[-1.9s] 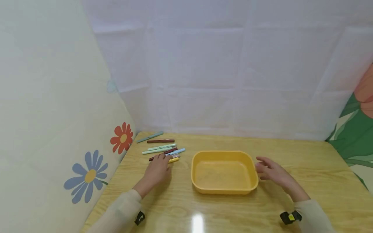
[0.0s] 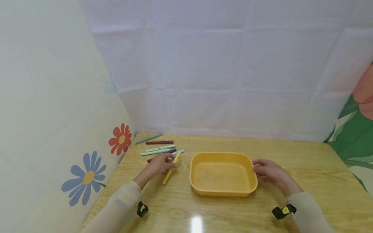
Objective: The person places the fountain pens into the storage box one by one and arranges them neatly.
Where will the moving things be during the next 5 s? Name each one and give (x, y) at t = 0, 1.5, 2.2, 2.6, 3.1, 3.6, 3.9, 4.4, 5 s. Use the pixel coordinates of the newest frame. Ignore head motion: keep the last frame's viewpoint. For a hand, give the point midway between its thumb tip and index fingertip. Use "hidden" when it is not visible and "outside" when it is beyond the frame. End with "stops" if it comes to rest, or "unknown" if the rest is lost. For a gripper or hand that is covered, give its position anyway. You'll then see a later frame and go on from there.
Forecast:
yellow fountain pen: (172, 168) (192, 166) (205, 165) (213, 166) (220, 168) (226, 172) (231, 173) (234, 174) (237, 175)
left hand: (165, 161) (182, 160) (195, 157) (202, 160) (209, 162) (215, 166) (219, 167) (223, 169) (226, 171)

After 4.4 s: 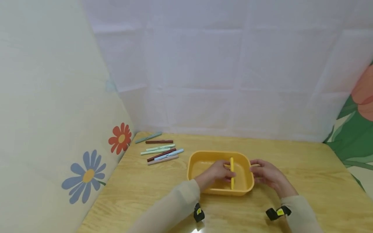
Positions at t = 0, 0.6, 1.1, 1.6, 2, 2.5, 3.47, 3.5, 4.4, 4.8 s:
left hand: (222, 169) (225, 170) (227, 173) (229, 175) (227, 175) (220, 171) (202, 165) (201, 164) (174, 159) (168, 158)

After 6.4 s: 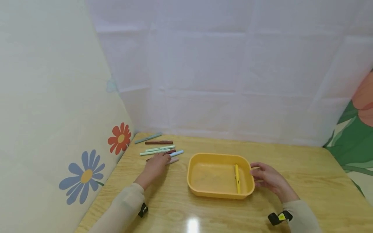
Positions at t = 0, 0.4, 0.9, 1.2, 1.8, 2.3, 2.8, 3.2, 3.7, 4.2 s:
pale pink fountain pen: (164, 164) (165, 164) (165, 164) (166, 165) (172, 165) (176, 166) (182, 166) (188, 164) (198, 162) (205, 166)
left hand: (157, 160) (157, 161) (158, 160) (156, 163) (163, 161) (167, 161) (172, 160) (178, 160) (187, 158) (195, 162)

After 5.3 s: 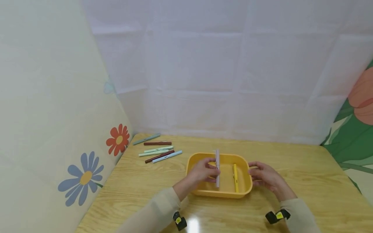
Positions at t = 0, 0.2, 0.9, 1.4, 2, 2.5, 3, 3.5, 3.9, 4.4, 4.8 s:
pale pink fountain pen: (217, 168) (218, 169) (222, 171) (224, 173) (228, 176) (229, 177) stops
left hand: (206, 164) (207, 166) (211, 167) (213, 170) (217, 175) (218, 177) (219, 178) (219, 179) (214, 173) (199, 155) (182, 149)

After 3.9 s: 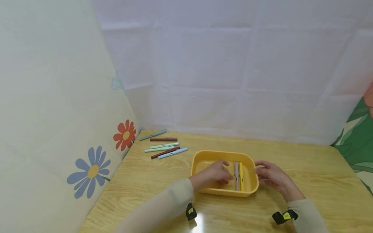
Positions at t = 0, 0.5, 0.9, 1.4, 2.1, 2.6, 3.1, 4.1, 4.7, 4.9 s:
light blue fountain pen: (173, 153) (173, 153) (173, 153) (173, 153) (173, 153) (174, 159) (174, 162) (182, 159) (189, 156) (191, 156)
left hand: (219, 171) (204, 153) (187, 146) (173, 148) (167, 153) (165, 157) (166, 158) (171, 156) (178, 151) (180, 151)

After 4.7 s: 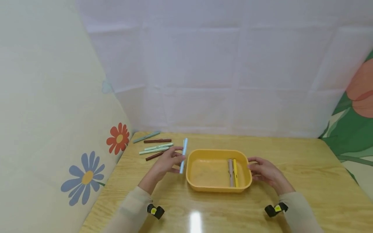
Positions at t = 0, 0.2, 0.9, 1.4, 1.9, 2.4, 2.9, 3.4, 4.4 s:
light blue fountain pen: (184, 156) (186, 156) (199, 159) (205, 160) (210, 163) (218, 165) (221, 167) (223, 169) (226, 173)
left hand: (173, 151) (175, 152) (188, 157) (194, 159) (199, 163) (206, 164) (210, 166) (212, 168) (214, 174)

